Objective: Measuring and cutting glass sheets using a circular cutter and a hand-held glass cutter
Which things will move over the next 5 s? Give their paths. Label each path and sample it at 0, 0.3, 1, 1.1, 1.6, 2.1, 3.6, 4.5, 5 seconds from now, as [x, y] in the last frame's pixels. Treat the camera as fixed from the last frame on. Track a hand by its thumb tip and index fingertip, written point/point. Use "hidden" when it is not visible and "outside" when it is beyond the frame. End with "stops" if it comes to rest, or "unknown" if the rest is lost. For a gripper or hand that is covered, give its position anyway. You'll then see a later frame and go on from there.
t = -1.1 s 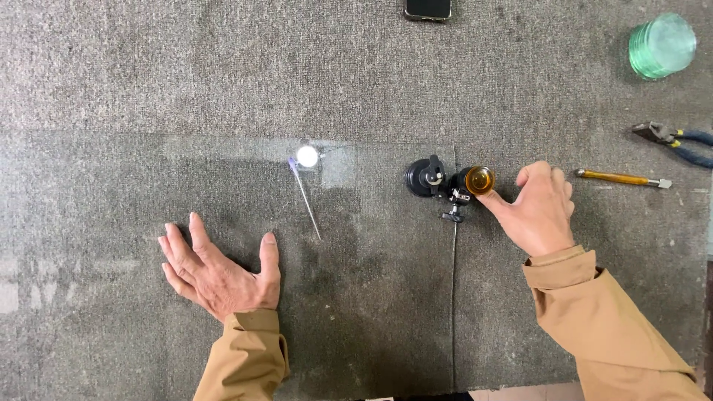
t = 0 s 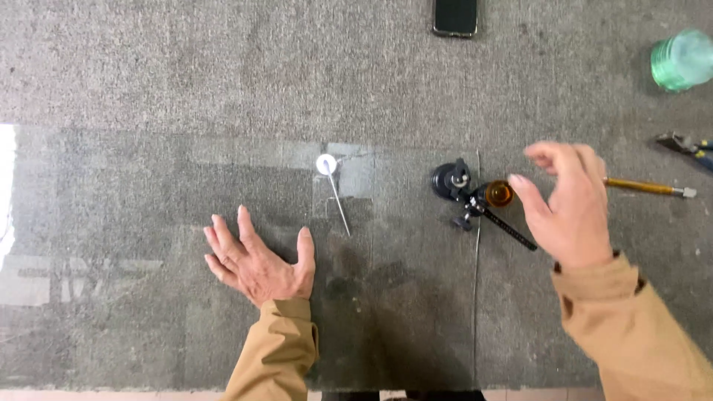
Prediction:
black circular glass cutter with amber cap: [472, 200] [468, 202] [483, 233] [483, 255] [276, 239] [287, 231] [474, 258] [474, 259] [480, 255]
yellow pen-style glass cutter: [646, 187] [646, 187] [646, 187] [639, 192] [496, 218] [490, 208] [585, 209] stops
left hand: [306, 231]/[241, 210] [432, 219]/[420, 170] [465, 240]/[463, 225] [472, 270]/[464, 257] [285, 260]/[264, 263] [301, 250]/[278, 250] [453, 266]/[462, 228] [448, 247]/[447, 224] [456, 242]/[450, 220]
right hand: [514, 177]/[529, 156] [448, 178]/[450, 165] [634, 189]/[643, 164] [633, 201]/[644, 182] [505, 230]/[507, 220] [500, 219]/[503, 216] [527, 246]/[514, 247] [530, 252]/[541, 241] [534, 247]/[544, 238]

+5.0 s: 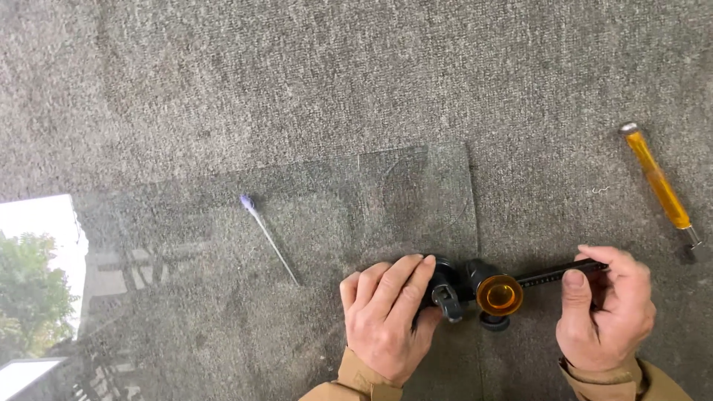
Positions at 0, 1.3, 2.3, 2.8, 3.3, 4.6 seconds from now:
black circular glass cutter with amber cap: [488, 288] [460, 246] [497, 302] [420, 328] [411, 327] [466, 291]
right hand: [572, 269]/[589, 250] [471, 142]/[470, 106] [592, 302]/[591, 290] [538, 372]/[527, 331] [536, 335]/[548, 365] [442, 264]/[475, 276]

